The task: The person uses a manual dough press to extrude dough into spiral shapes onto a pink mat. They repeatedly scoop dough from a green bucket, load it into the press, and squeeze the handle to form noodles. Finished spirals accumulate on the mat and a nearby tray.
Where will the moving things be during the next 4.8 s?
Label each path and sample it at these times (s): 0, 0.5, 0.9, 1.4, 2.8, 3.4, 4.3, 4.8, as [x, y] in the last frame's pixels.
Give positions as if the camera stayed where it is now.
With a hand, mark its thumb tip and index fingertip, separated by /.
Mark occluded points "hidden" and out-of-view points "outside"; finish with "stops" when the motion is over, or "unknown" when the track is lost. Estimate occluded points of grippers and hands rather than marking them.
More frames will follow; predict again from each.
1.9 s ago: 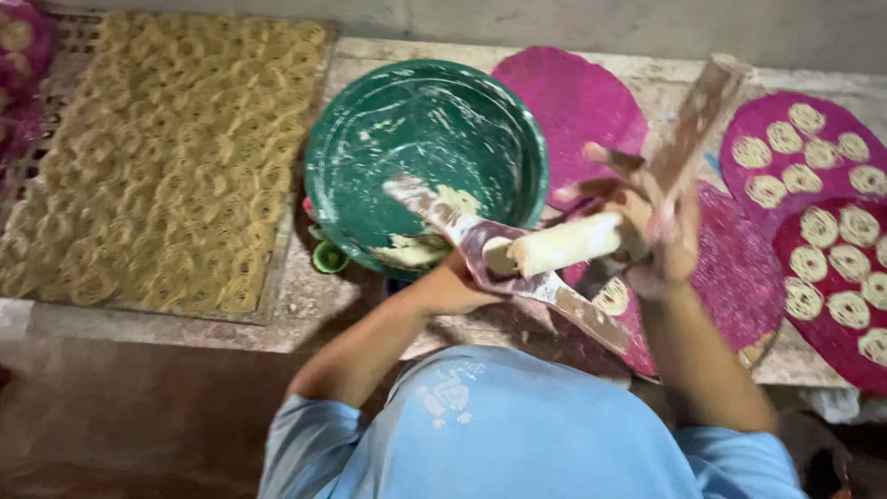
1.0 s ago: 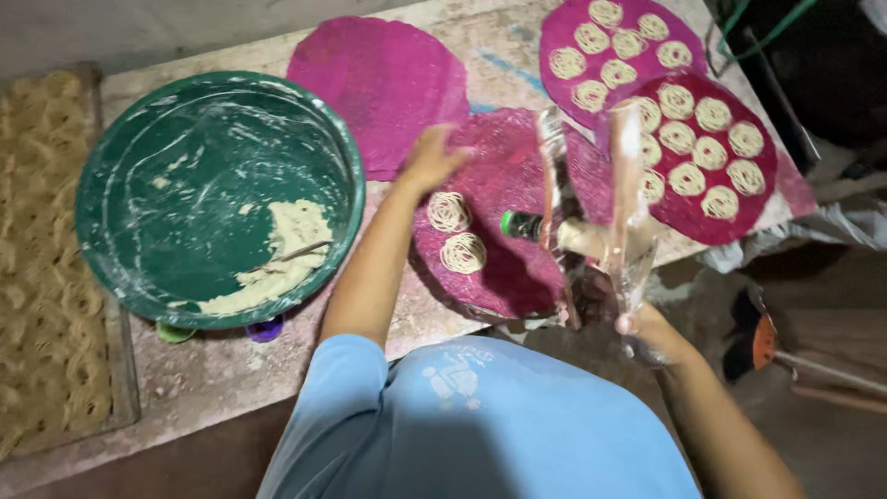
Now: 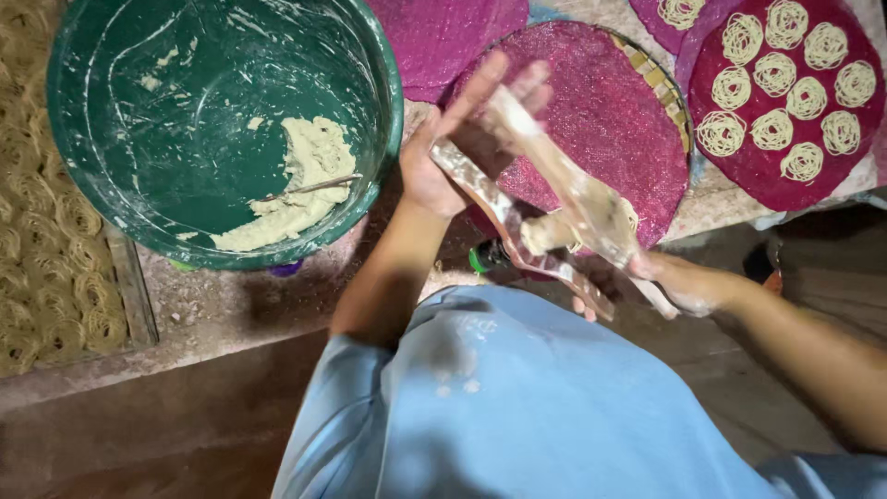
wooden dough press barrel with green nozzle: [521, 238] [531, 187] [542, 177] [546, 163] [504, 131] [520, 114] [556, 115] [569, 156]
wooden press handle with white plunger: [589, 205] [578, 167] [588, 155] [588, 142] [537, 101] [551, 83] [601, 87] [603, 137]
left hand: [426, 123]/[496, 71] [435, 86]/[468, 71] [450, 72]/[477, 70] [460, 49]/[477, 50] [399, 38]/[424, 31] [409, 24]/[436, 17] [482, 88]/[488, 60] [471, 34]/[501, 65]
right hand: [633, 255]/[572, 270] [635, 209]/[638, 251] [634, 190]/[628, 239] [630, 178]/[623, 217] [581, 128]/[577, 173] [595, 104]/[613, 152] [641, 121]/[621, 171] [644, 163]/[646, 206]

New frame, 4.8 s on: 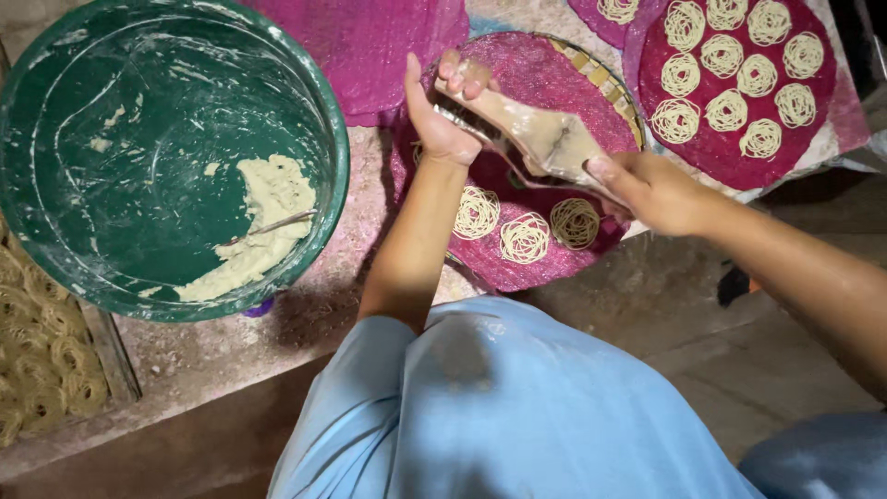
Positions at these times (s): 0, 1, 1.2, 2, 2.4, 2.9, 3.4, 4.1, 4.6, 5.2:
wooden dough press barrel with green nozzle: [524, 164] [554, 130] [553, 123] [659, 201] [670, 211] [695, 189] [615, 146] [604, 145] [610, 118] [628, 124]
wooden press handle with white plunger: [554, 141] [587, 111] [586, 102] [686, 170] [693, 185] [725, 169] [641, 123] [628, 124] [641, 96] [656, 98]
left hand: [411, 56]/[444, 83] [451, 47]/[514, 62] [491, 89]/[527, 113] [617, 254]/[629, 216] [626, 263]/[639, 239] [641, 245]/[638, 202] [498, 41]/[538, 69] [489, 44]/[522, 71] [541, 77]/[573, 106] outside/[586, 2]
right hand: [597, 163]/[609, 203] [628, 134]/[626, 168] [629, 132]/[621, 162] [646, 225]/[608, 266] [651, 229]/[616, 277] [696, 210]/[643, 245] [686, 139]/[696, 186] [673, 136]/[681, 171] [684, 117]/[666, 121] [684, 128]/[679, 171]

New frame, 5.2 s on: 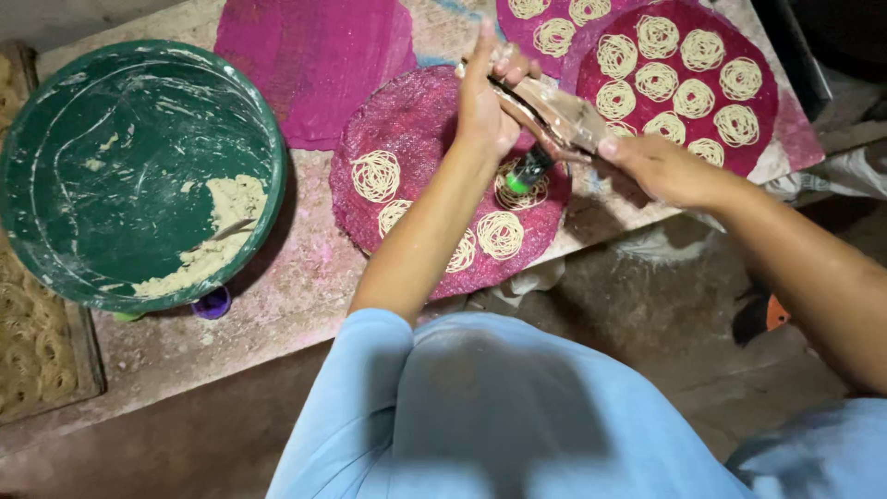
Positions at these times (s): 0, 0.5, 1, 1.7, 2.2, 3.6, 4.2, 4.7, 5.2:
wooden dough press barrel with green nozzle: [549, 143] [564, 121] [601, 97] [342, 339] [167, 245] [138, 238] [135, 252] [134, 245] [142, 247]
wooden press handle with white plunger: [571, 118] [588, 98] [628, 71] [395, 355] [243, 166] [136, 135] [91, 166] [90, 158] [84, 162]
dough noodle spiral: [467, 194] [467, 194] [467, 194] [467, 194] [467, 194] [467, 194] [466, 207] [518, 184] [548, 165]
dough noodle spiral: [521, 186] [521, 186] [521, 186] [521, 186] [521, 186] [521, 186] [521, 186] [520, 183] [535, 164]
left hand: [482, 23]/[496, 36] [507, 21]/[529, 45] [551, 159]/[519, 84] [386, 321]/[407, 291] [174, 254]/[209, 239] [197, 229]/[193, 216] [178, 242]/[164, 219] [176, 234]/[166, 211] [180, 238]/[163, 222]
right hand: [604, 146]/[612, 188] [614, 130]/[640, 152] [654, 115]/[642, 151] [431, 317]/[439, 301] [280, 118]/[250, 96] [489, 152]/[491, 117] [467, 214]/[469, 199] [517, 189]/[522, 171] [542, 169]/[551, 154]

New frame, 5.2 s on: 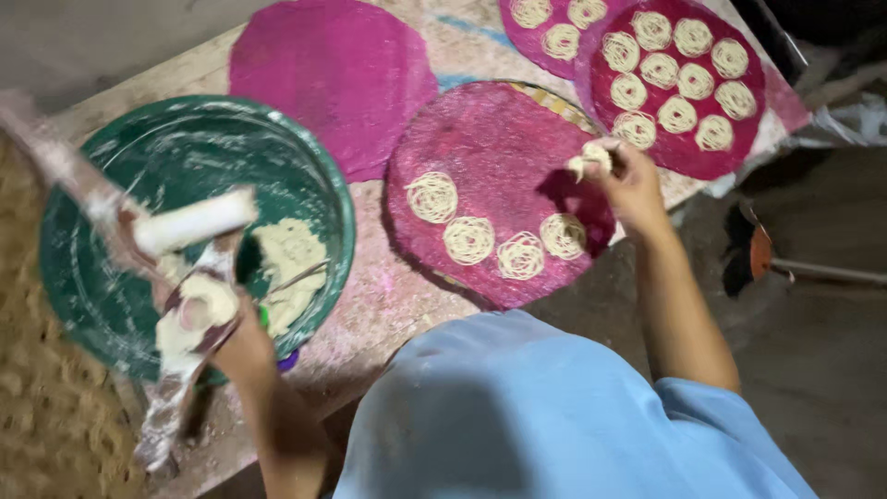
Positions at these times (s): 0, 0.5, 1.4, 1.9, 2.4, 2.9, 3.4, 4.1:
wooden dough press barrel with green nozzle: [198, 312] [246, 281] [202, 325] [197, 301] [263, 284] [249, 272] [238, 268] [185, 246]
wooden press handle with white plunger: [127, 233] [193, 195] [149, 236] [151, 211] [300, 213] [274, 192] [243, 187] [101, 145]
flat wooden spatula: [298, 277] [305, 289] [318, 309] [272, 291] [228, 308] [211, 297] [209, 297] [248, 203]
dough noodle spiral: [590, 161] [213, 292] hidden hidden hidden hidden hidden hidden
dough noodle spiral: [590, 161] [151, 330] hidden hidden hidden hidden hidden hidden
left hand: [235, 295]/[215, 281] [252, 267]/[187, 233] [216, 297]/[163, 274] [212, 284]/[156, 247] [288, 301]/[280, 268] [272, 287]/[258, 247] [258, 271]/[242, 232] [215, 233]/[124, 183]
right hand: [584, 164]/[588, 149] [251, 305]/[220, 281] [358, 306]/[357, 294] [330, 286]/[341, 271] [285, 301]/[265, 287] [262, 283]/[246, 272] [269, 287]/[242, 272] [295, 232]/[282, 205]

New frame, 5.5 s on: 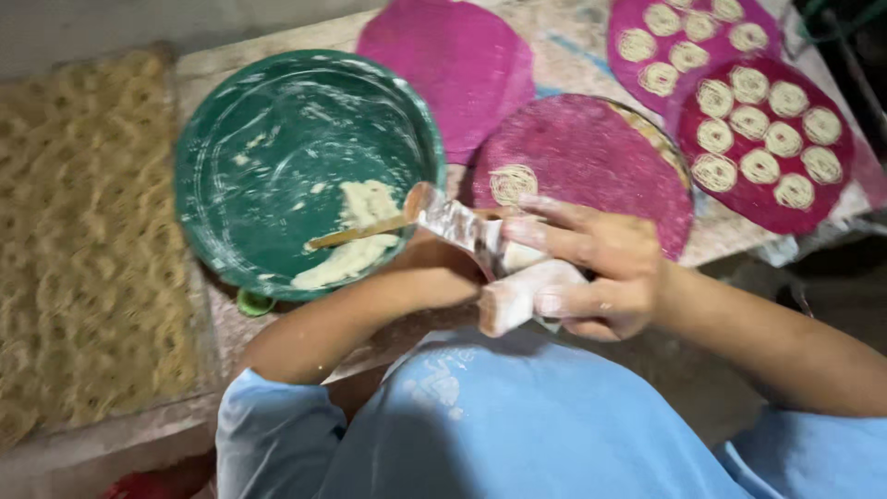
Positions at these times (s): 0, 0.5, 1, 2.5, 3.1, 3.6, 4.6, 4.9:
wooden dough press barrel with green nozzle: [492, 247] [589, 201] [762, 196] [571, 232] [567, 232] [576, 223] [659, 208] [671, 209]
wooden press handle with white plunger: [541, 288] [687, 194] [853, 229] [614, 208] [599, 210] [610, 202] [726, 211] [738, 216]
round woven tray with pink mesh mat: [582, 194] [582, 194] [556, 200] [594, 182] stops
left hand: [510, 268]/[522, 237] [544, 231]/[535, 155] [447, 215]/[430, 187] [505, 140]/[524, 136] [490, 138]/[505, 141] [507, 138]/[546, 149] [536, 219]/[536, 218] [534, 221]/[530, 218]
right hand: [555, 312]/[548, 289] [680, 304]/[653, 211] [749, 298]/[737, 242] [658, 243]/[642, 289] [637, 238]/[635, 281] [652, 227]/[648, 264] [748, 262]/[667, 250] [757, 270]/[678, 243]

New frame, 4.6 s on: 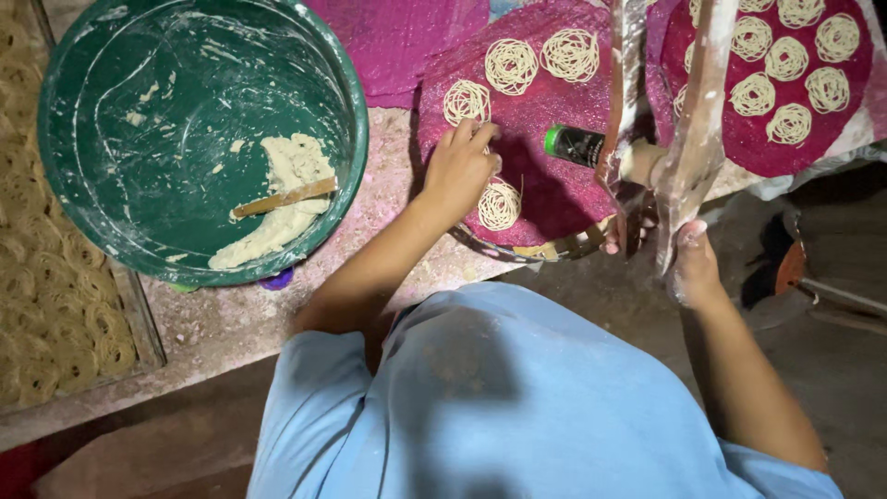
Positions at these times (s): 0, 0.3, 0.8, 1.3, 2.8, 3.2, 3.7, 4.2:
wooden dough press barrel with green nozzle: [617, 159] [629, 161] [636, 167] [616, 170] [551, 112] [549, 108] [563, 132] [564, 105]
wooden press handle with white plunger: [690, 164] [702, 170] [707, 179] [681, 181] [586, 89] [584, 88] [600, 110] [594, 81]
left hand: [491, 169]/[491, 167] [489, 170]/[485, 167] [503, 181]/[511, 177] [485, 177]/[486, 165] outside/[482, 10] [492, 71]/[523, 102] [478, 16]/[522, 21] outside/[504, 10]
right hand: [705, 227]/[625, 206] [713, 239]/[638, 198] [717, 245]/[645, 204] [702, 237]/[634, 211] [625, 114]/[630, 160] [621, 114]/[621, 155] [647, 137]/[623, 191] [629, 99]/[636, 147]

